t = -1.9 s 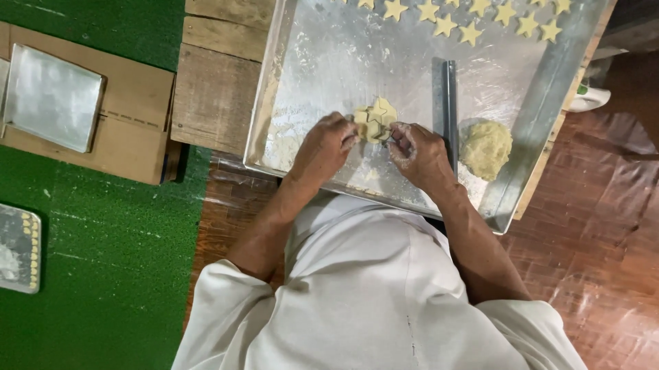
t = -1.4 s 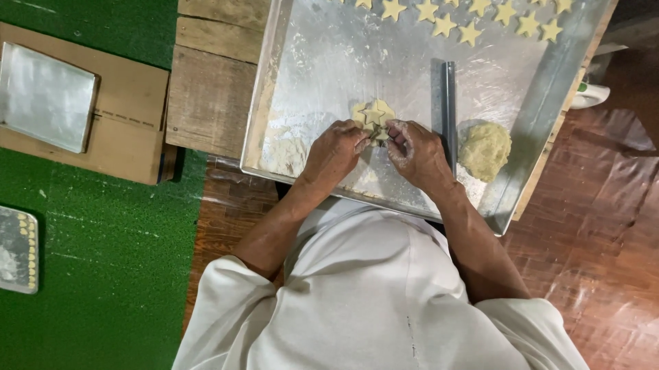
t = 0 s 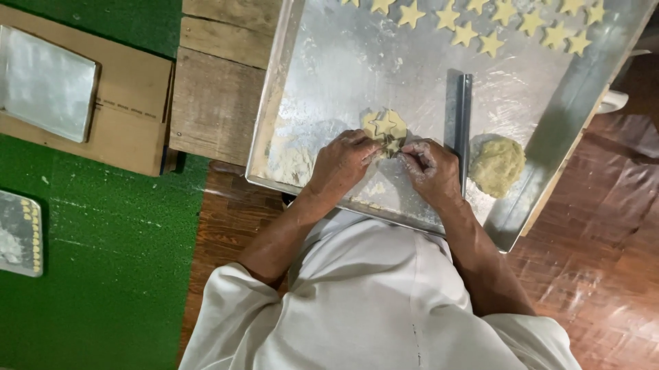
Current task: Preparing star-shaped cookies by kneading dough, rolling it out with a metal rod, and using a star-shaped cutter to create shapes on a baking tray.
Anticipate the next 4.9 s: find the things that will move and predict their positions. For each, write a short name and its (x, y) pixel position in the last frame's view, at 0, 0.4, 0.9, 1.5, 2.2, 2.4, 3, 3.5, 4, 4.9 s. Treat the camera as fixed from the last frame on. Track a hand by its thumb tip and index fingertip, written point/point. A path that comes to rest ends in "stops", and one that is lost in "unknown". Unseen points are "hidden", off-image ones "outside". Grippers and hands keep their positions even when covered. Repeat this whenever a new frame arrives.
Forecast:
curved dough scrap: (369, 122) (369, 122) (369, 122) (369, 122) (369, 122) (369, 122) (369, 122) (371, 126) (374, 130) (371, 153)
left hand: (375, 153)/(377, 151) (375, 152)/(378, 148) (373, 148)/(374, 146) (380, 145)/(374, 146) (380, 148)/(379, 146) (377, 150)/(379, 146) (378, 144)/(373, 141) (377, 137)/(373, 136) (372, 127)/(374, 117) (367, 154)/(373, 145)
right hand: (402, 153)/(402, 149) (400, 155)/(402, 151) (411, 149)/(411, 143) (406, 146)/(409, 148) (401, 154)/(406, 146) (403, 155)/(406, 147) (405, 149)/(409, 152) (404, 144)/(410, 152) (401, 144)/(411, 150) (391, 155)/(399, 136)

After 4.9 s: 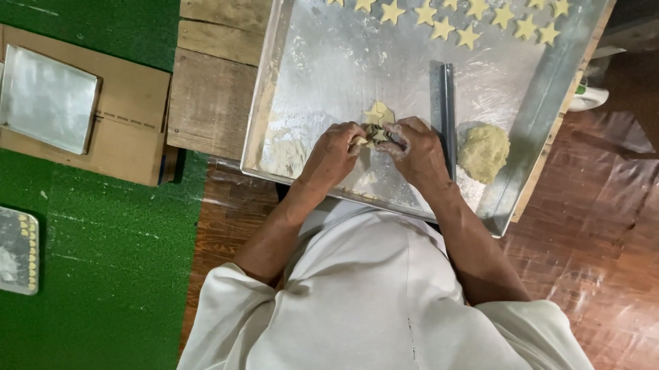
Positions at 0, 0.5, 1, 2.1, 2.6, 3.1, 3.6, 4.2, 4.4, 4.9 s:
metal star-shaped cutter: (378, 135) (377, 137) (377, 132) (375, 133) (378, 136) (374, 135) (362, 122) (342, 123) (336, 124) (336, 122)
curved dough scrap: (359, 141) (365, 150) hidden (442, 144) stops
left hand: (357, 146)/(362, 137) (365, 156)/(366, 151) (382, 135)/(369, 136) (360, 130)/(362, 131) (378, 148)/(366, 134) (373, 149)/(367, 133) (366, 143)/(357, 130) (342, 139)/(332, 128) (337, 138)/(331, 123) (334, 136)/(331, 120)
right hand: (379, 145)/(386, 126) (390, 142)/(388, 134) (372, 171)/(376, 157) (383, 167)/(380, 162) (393, 160)/(405, 149) (387, 150)/(402, 145) (383, 157)/(404, 147) (395, 146)/(405, 144) (394, 147)/(404, 141) (389, 151)/(396, 148)

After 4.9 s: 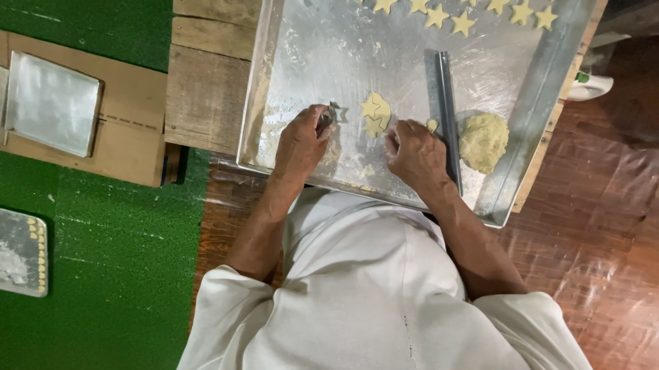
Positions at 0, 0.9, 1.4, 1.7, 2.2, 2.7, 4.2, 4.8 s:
jagged dough scrap: (384, 112) (384, 107) (384, 116) (384, 116) (396, 138) (399, 156) stops
left hand: (330, 127)/(327, 111) (329, 127)/(327, 109) (329, 126)/(327, 108) (328, 126)/(326, 109) (328, 128)/(327, 109) (324, 129)/(326, 111) (342, 109)/(347, 99) (345, 107)/(347, 98)
right hand: (387, 141)/(393, 139) (387, 98)/(388, 90) (402, 113)/(391, 109) (389, 118)/(388, 107) (402, 138)/(398, 133) (397, 134)/(396, 125) (387, 97)/(379, 101) (374, 99)/(372, 102)

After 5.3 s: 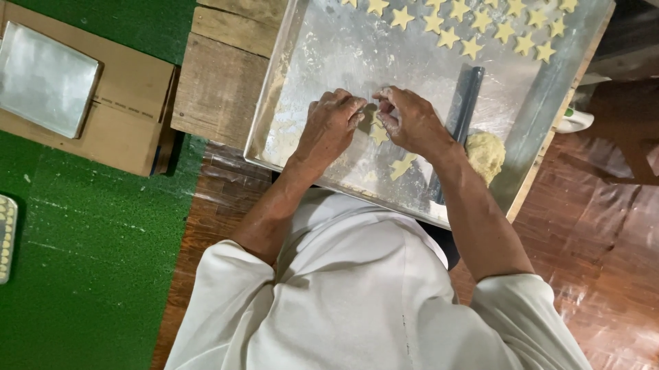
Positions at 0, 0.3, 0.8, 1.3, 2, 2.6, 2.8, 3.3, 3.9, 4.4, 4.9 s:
dough star: (378, 119) (378, 122) (401, 121) (496, 90) (498, 58) stops
left hand: (362, 117)/(364, 107) (367, 114)/(369, 106) (393, 121)/(396, 118) (417, 146)/(422, 138) (398, 112)/(397, 98) (426, 32)/(426, 13) (421, 36)/(422, 18) (417, 34)/(421, 19) (402, 79)/(402, 62) (391, 101)/(388, 86) (386, 109)/(385, 94)
right hand: (377, 116)/(375, 103) (385, 120)/(388, 93) (409, 122)/(423, 83) (523, 85)/(519, 74) (502, 66)/(529, 38) (506, 72)/(522, 54) (505, 73)/(522, 56) (505, 72)/(521, 56) (490, 75)/(501, 55) (492, 74)/(504, 59) (485, 71)/(504, 54)

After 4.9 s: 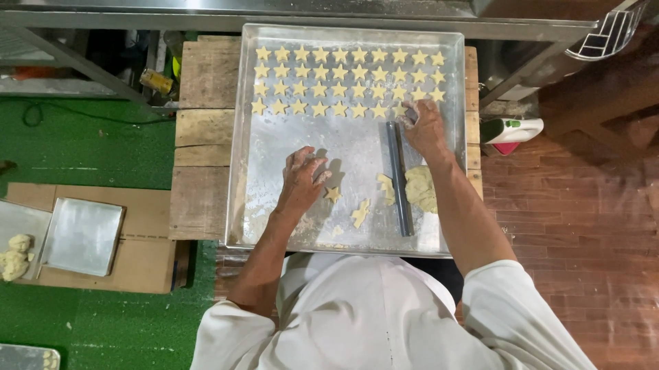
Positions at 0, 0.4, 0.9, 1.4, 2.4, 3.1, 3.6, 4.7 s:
dough star: (333, 193) (333, 193) (333, 193) (333, 193) (333, 193) (330, 194) (333, 194) (346, 188)
left hand: (329, 173)/(325, 163) (329, 175)/(326, 164) (329, 176)/(325, 166) (325, 179)/(321, 170) (326, 192)/(331, 191) (329, 193)/(330, 190) (334, 193)/(339, 181) (343, 184)/(347, 179)
right hand: (402, 121)/(408, 106) (400, 118)/(403, 105) (409, 111)/(412, 101) (414, 115)/(413, 97) (383, 170)/(380, 164) (353, 188)/(347, 179) stops

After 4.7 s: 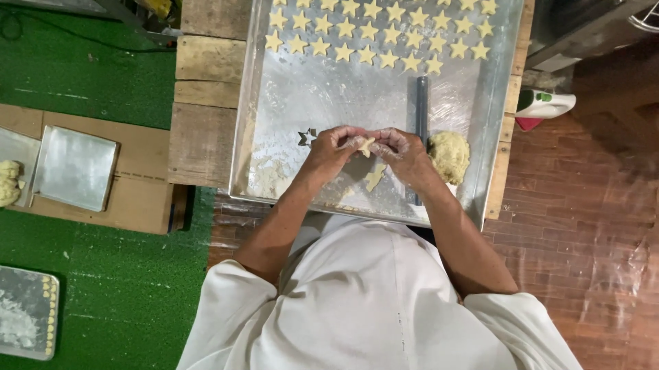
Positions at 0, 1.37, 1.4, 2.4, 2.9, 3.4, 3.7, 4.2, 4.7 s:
metal rolling rod: (421, 138) (421, 138) (421, 138) (421, 138) (419, 141) (418, 145) (479, 139) (483, 142) (483, 142)
dough star: (364, 146) (464, 67) (465, 67) (460, 68) (457, 73) stops
left hand: (361, 141)/(366, 136) (350, 153)/(352, 147) (351, 154)/(353, 147) (360, 153)/(361, 148) (367, 187)/(372, 173) (376, 184)/(379, 176) (399, 163)/(406, 154) (402, 162)/(403, 164) (435, 150)/(447, 143)
right hand: (367, 145)/(366, 136) (455, 79)/(469, 62) (454, 78)/(469, 61) (458, 88)/(470, 70) (400, 191)/(425, 192) (410, 191)/(418, 190) (455, 188)/(467, 193) (453, 179)/(462, 170) (436, 169)/(451, 157)

